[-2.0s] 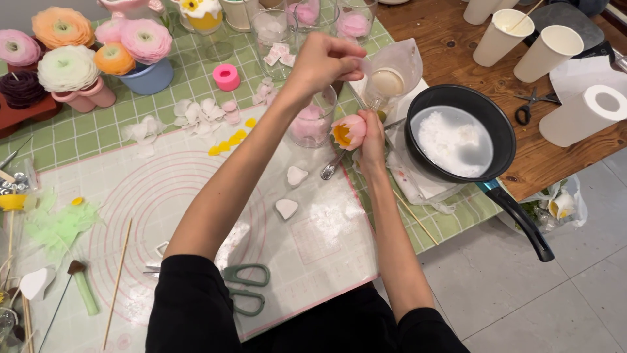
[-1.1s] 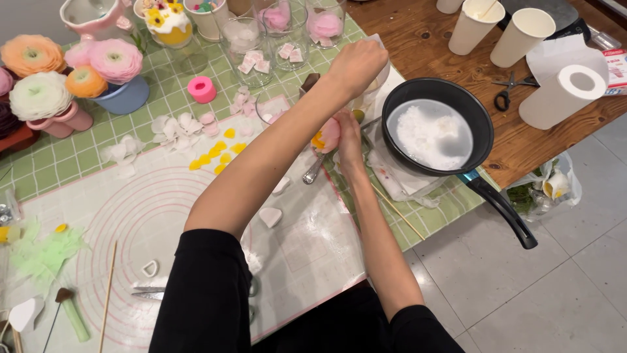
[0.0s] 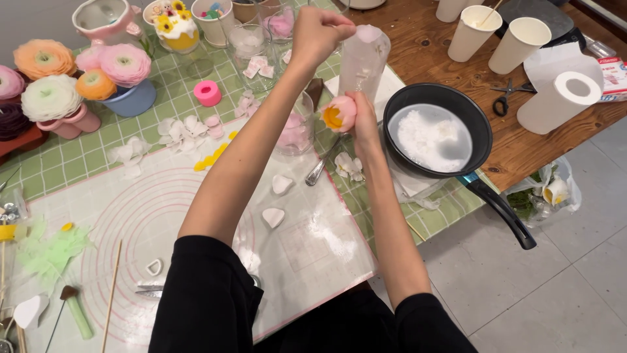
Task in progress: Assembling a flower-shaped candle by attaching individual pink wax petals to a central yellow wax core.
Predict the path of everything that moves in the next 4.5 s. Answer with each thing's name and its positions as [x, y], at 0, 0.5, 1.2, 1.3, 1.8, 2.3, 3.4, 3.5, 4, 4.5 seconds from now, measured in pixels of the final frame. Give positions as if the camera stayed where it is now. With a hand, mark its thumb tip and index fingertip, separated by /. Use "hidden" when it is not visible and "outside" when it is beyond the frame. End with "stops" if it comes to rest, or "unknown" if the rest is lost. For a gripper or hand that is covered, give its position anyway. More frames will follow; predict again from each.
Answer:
pink and yellow wax flower candle: [339, 115] [326, 133] [310, 164] [310, 163] [309, 163] [309, 168] [311, 167] [311, 168] [304, 160] [304, 163]
pink wax petal: [367, 33] [308, 87] [303, 160] [302, 159] [301, 159] [298, 159] [299, 160] [299, 161] hidden hidden
left hand: [352, 31]/[350, 29] [292, 88]/[293, 83] [283, 171]/[290, 154] [283, 173]/[290, 156] [279, 173]/[285, 161] [283, 161]/[292, 143] [288, 170]/[303, 144] [286, 171]/[304, 145] [287, 150]/[290, 125] [287, 142]/[290, 132]
right hand: [354, 93]/[342, 95] [349, 117]/[329, 115] [321, 136]/[300, 145] [320, 137]/[303, 144] [314, 141]/[301, 145] [315, 145]/[303, 144] [317, 144]/[303, 145] [318, 143]/[302, 145] [307, 144]/[285, 143] [313, 146]/[288, 148]

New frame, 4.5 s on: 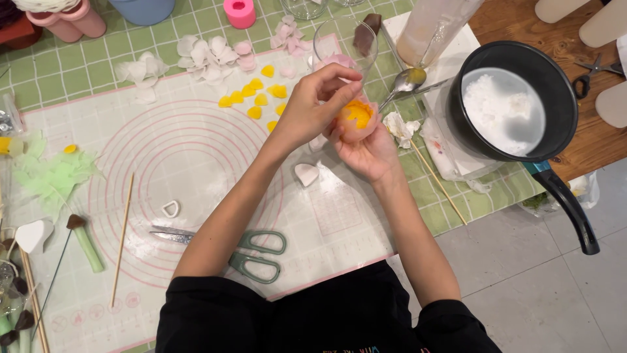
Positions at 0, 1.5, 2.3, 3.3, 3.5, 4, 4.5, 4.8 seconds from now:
pink and yellow wax flower candle: [357, 119] [361, 99] [358, 96] [395, 107] [419, 89] [411, 65] [385, 91] [383, 95]
pink wax petal: hidden hidden hidden hidden hidden hidden [368, 3] outside
left hand: [356, 92]/[358, 80] [365, 150]/[370, 53] [364, 121]/[366, 53] [334, 52]/[345, 47] [337, 65]/[346, 60] [338, 59]/[349, 56] [359, 1]/outside outside
right hand: [370, 100]/[342, 98] [395, 91]/[368, 77] [378, 97]/[372, 71] [415, 91]/[406, 82] [444, 71]/[433, 60] [434, 41]/[422, 37] [404, 63]/[398, 64] [403, 68]/[402, 70]

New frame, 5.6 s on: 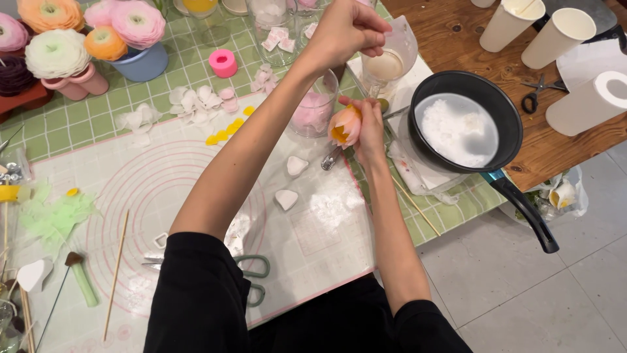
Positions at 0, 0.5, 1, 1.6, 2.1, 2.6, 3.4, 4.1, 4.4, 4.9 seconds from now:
pink and yellow wax flower candle: [346, 126] [345, 126] [345, 127] [346, 128] [348, 125] [360, 105] [345, 131] [345, 139] stops
translucent plastic wax pitcher: [388, 58] [390, 57] [389, 58] [400, 64] [401, 60] [395, 47] stops
pink wax petal: [396, 26] [371, 8] [404, 31] hidden hidden [397, 13] [338, 83] [336, 126] [341, 126] [342, 132]
left hand: [380, 39]/[387, 30] [385, 27]/[391, 9] [388, 29]/[387, 29] [403, 49]/[400, 53] [398, 53]/[394, 57] [385, 8]/[386, 7] [324, 79]/[326, 75] [328, 117]/[330, 112] [330, 122]/[332, 118] [331, 127]/[334, 124]
right hand: [362, 101]/[362, 101] [359, 102]/[362, 101] [360, 102]/[361, 101] [364, 101]/[362, 97] [367, 99]/[366, 95] [375, 77]/[372, 75] [362, 110]/[351, 108] [354, 105]/[338, 116] [356, 104]/[337, 115] [351, 108]/[331, 114]

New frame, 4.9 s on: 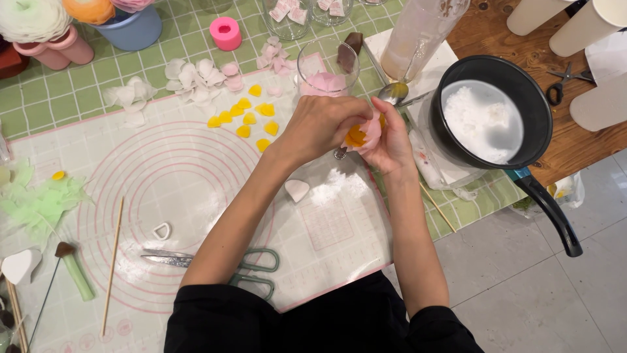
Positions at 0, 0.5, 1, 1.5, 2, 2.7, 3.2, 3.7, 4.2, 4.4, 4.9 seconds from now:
pink and yellow wax flower candle: [363, 131] [361, 128] [361, 124] [362, 124] [364, 127] [364, 128] [361, 123] [364, 122] [365, 112] [362, 115] [360, 128]
left hand: [360, 119]/[363, 116] [355, 115]/[364, 108] [354, 111]/[362, 103] [352, 112]/[361, 104] [356, 116]/[360, 106] [363, 115]/[368, 104] [362, 107]/[363, 103] [359, 108]/[369, 99] [354, 93]/[361, 75] [359, 89]/[364, 74] [361, 104]/[362, 100]
right hand: [377, 99]/[354, 103] [376, 102]/[362, 100] [384, 100]/[368, 99] [382, 105]/[371, 101] [387, 105]/[377, 105] [380, 107]/[367, 104] [389, 102]/[365, 101] [385, 109]/[375, 101] [380, 103]/[356, 91] [377, 105]/[355, 94] [368, 109]/[347, 104]

